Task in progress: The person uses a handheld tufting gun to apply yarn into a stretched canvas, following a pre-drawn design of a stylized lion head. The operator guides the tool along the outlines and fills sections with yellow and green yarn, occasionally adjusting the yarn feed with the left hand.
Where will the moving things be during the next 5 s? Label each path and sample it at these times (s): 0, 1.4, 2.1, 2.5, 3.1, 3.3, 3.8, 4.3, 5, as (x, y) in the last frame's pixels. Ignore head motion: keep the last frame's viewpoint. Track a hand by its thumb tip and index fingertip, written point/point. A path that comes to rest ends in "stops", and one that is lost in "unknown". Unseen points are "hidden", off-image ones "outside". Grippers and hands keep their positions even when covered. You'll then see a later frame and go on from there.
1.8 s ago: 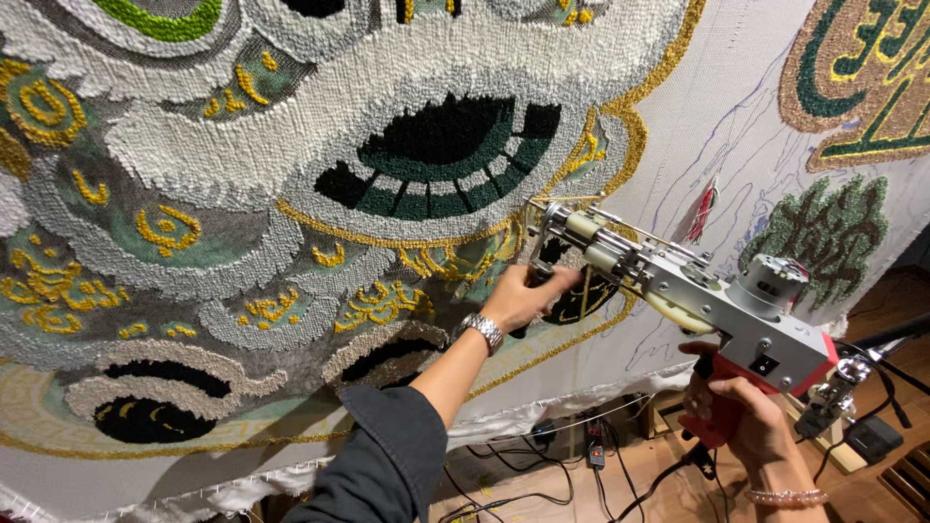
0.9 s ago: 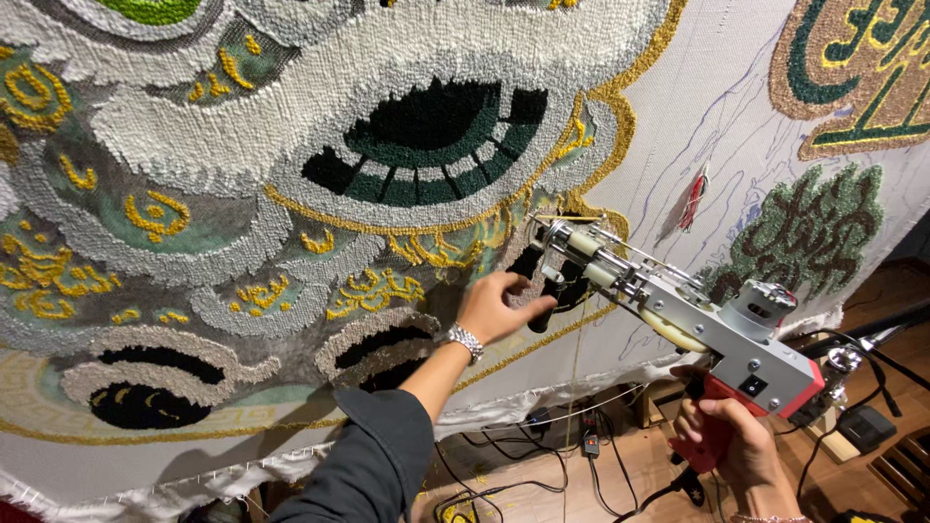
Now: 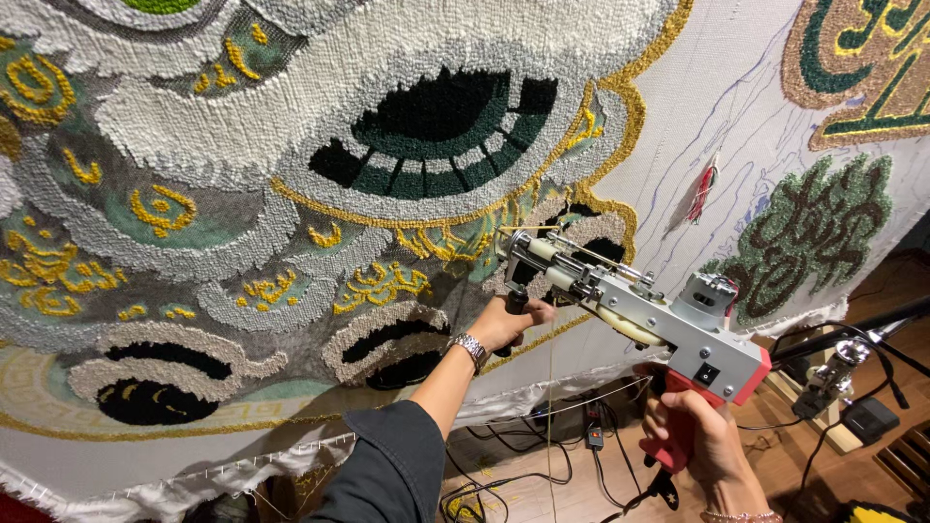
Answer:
silver and red tufting gun: (654, 320) (651, 317) (652, 323) (654, 323) (646, 313) (635, 307) (593, 297) (583, 288) (576, 286)
left hand: (551, 314)/(548, 318) (541, 317)/(541, 321) (546, 320)/(547, 323) (546, 322)/(548, 324) (540, 316)/(543, 318) (536, 307)/(535, 312) (515, 285)/(501, 286) (506, 275)/(488, 281) (507, 268)/(486, 272)
right hand: (671, 395)/(671, 399) (663, 390)/(663, 399) (668, 395)/(666, 403) (671, 396)/(670, 402) (661, 388)/(658, 397) (650, 380)/(647, 386) (581, 358)/(570, 347) (567, 344)/(559, 344) (565, 343)/(561, 347)

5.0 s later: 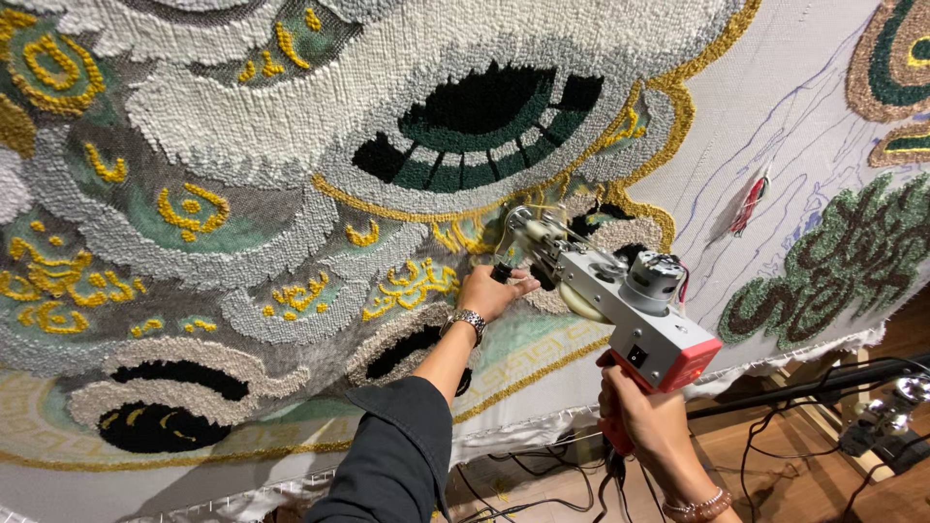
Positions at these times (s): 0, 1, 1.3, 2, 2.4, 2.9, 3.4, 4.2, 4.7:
silver and red tufting gun: (616, 305) (612, 292) (611, 294) (712, 312) (734, 326) (709, 323) (695, 319) (635, 296) (630, 295)
left hand: (537, 285)/(514, 289) (548, 276)/(535, 274) (539, 273)/(541, 270) (601, 309)/(607, 310) (608, 319)/(615, 322) (587, 322)/(594, 325) (583, 322)/(585, 326) (547, 265)/(540, 277) (551, 263)/(548, 269)
right hand: (610, 368)/(603, 372) (623, 362)/(622, 356) (625, 375)/(633, 360) (755, 390)/(726, 362) (765, 408)/(737, 384) (735, 400)/(728, 407) (723, 396)/(713, 397) (638, 361)/(628, 359) (639, 360)/(634, 354)

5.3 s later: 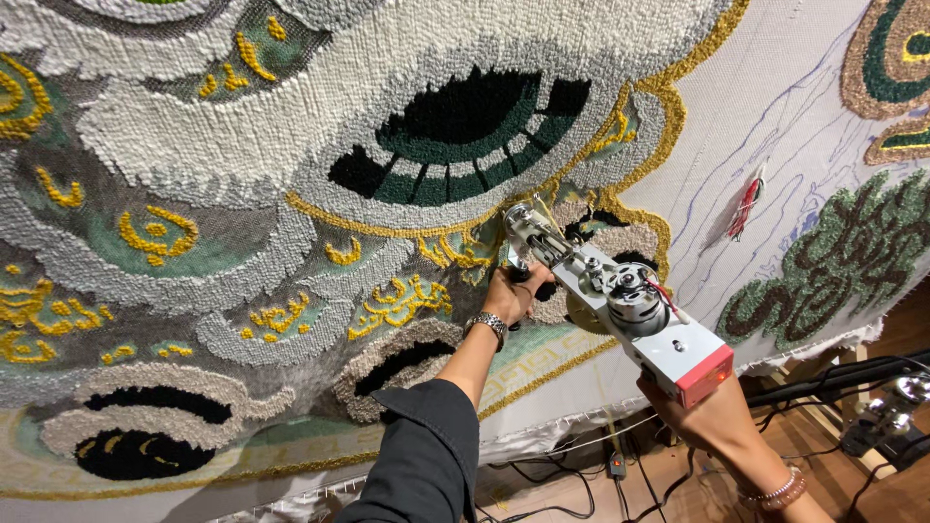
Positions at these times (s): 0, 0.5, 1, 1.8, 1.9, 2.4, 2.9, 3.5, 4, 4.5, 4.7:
silver and red tufting gun: (616, 302) (616, 306) (715, 306) (735, 343) (727, 353) (678, 381) (620, 411) (608, 434) (602, 443) stops
left hand: (547, 270)/(549, 272) (546, 273)/(541, 287) (583, 324)/(600, 321) (594, 340)/(602, 337) (584, 350)/(594, 341) (555, 382)/(556, 384) (505, 449)/(512, 444) (480, 478)/(488, 464) (474, 487)/(483, 470) stops
right hand: (645, 382)/(647, 356) (650, 386)/(656, 363) (766, 384)/(729, 352) (774, 430)/(732, 400) (764, 433)/(737, 411) (725, 434)/(710, 437) (669, 451)/(677, 473) (662, 459)/(661, 497) (655, 465)/(642, 494) stops

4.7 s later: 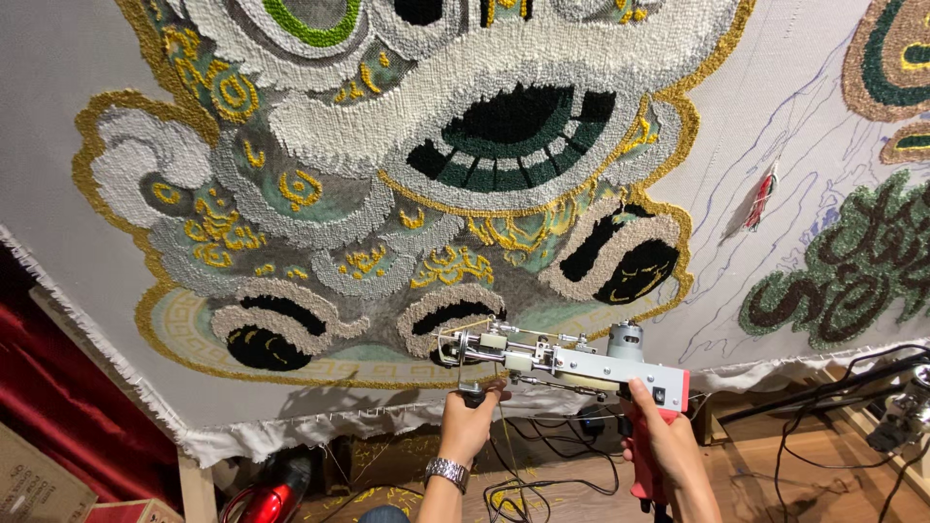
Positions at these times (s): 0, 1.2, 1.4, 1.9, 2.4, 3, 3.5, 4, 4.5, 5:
silver and red tufting gun: (599, 370) (562, 363) (555, 365) (550, 369) (556, 372) (561, 364) (539, 363) (515, 362) (497, 357) (491, 338)
left hand: (495, 392)/(504, 385) (473, 392)/(479, 398) (468, 395)/(471, 410) (465, 399)/(463, 415) (469, 400)/(465, 421) (473, 388)/(470, 402) (451, 386)/(453, 394) (424, 387)/(428, 396) (406, 385)/(413, 392) (385, 366)/(398, 372)
right hand: (637, 384)/(627, 414) (605, 376)/(602, 407) (597, 377)/(594, 409) (591, 382)/(585, 413) (598, 385)/(593, 417) (602, 382)/(592, 410) (586, 385)/(575, 401) (560, 382)/(550, 405) (551, 378)/(544, 394) (589, 375)/(548, 382)

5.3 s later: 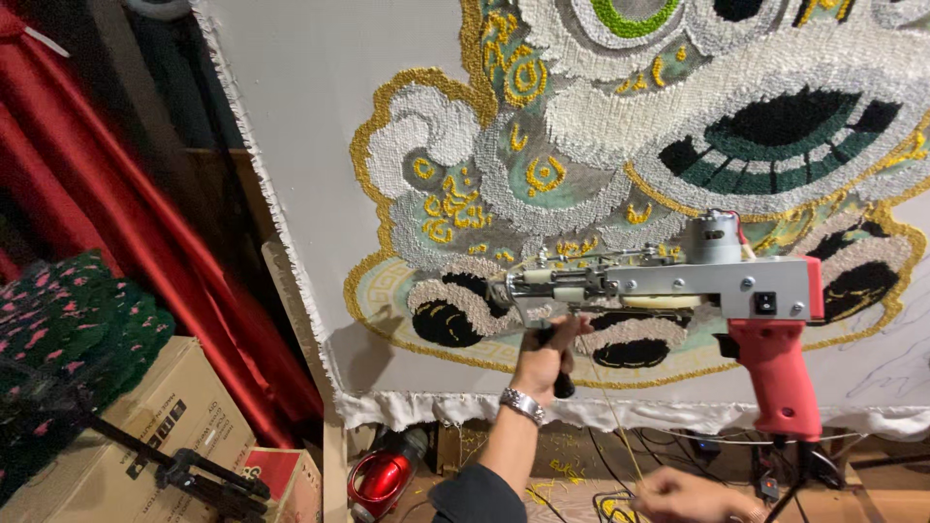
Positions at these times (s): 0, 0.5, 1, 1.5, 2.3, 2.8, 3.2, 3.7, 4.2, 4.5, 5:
silver and red tufting gun: (683, 283) (543, 264) (557, 317) (580, 317) outside outside outside outside outside outside outside
yellow yarn strand: (618, 424) (625, 408) (779, 242) (712, 307) (710, 346) stops
left hand: (573, 320)/(583, 325) (467, 298)/(477, 305) (476, 328)/(484, 335) (488, 326)/(488, 321) (749, 147)/(746, 159) outside outside outside outside outside outside
right hand: (622, 424)/(595, 408) (592, 399)/(584, 392) (583, 378)/(583, 378) (747, 258)/(746, 263) outside outside outside outside outside outside outside

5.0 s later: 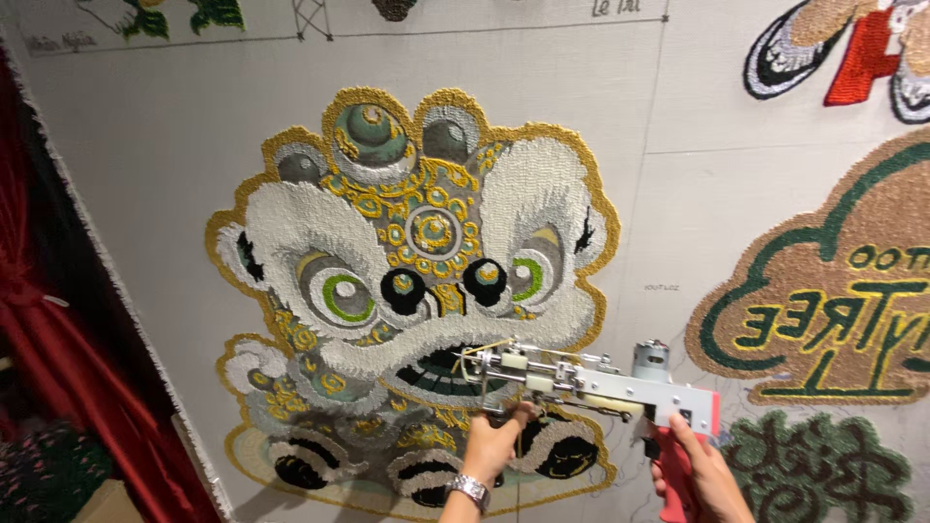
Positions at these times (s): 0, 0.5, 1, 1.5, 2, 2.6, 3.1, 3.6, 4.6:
silver and red tufting gun: (618, 388) (602, 382) (596, 389) (594, 392) (578, 385) (556, 385) (551, 383) (553, 391) (553, 324)
left hand: (523, 413)/(527, 414) (515, 408)/(516, 413) (508, 414)/(508, 426) (505, 417)/(508, 420) (488, 398)/(485, 406) (472, 397)/(465, 403) (467, 400)/(466, 402) (466, 396)/(467, 404) (470, 326)/(477, 331)
right hand: (676, 420)/(656, 437) (663, 408)/(644, 436) (654, 413)/(638, 444) (652, 422)/(633, 447) (631, 411)/(612, 434) (605, 407)/(588, 433) (602, 407)/(587, 434) (604, 419)/(591, 419) (562, 364)/(552, 374)

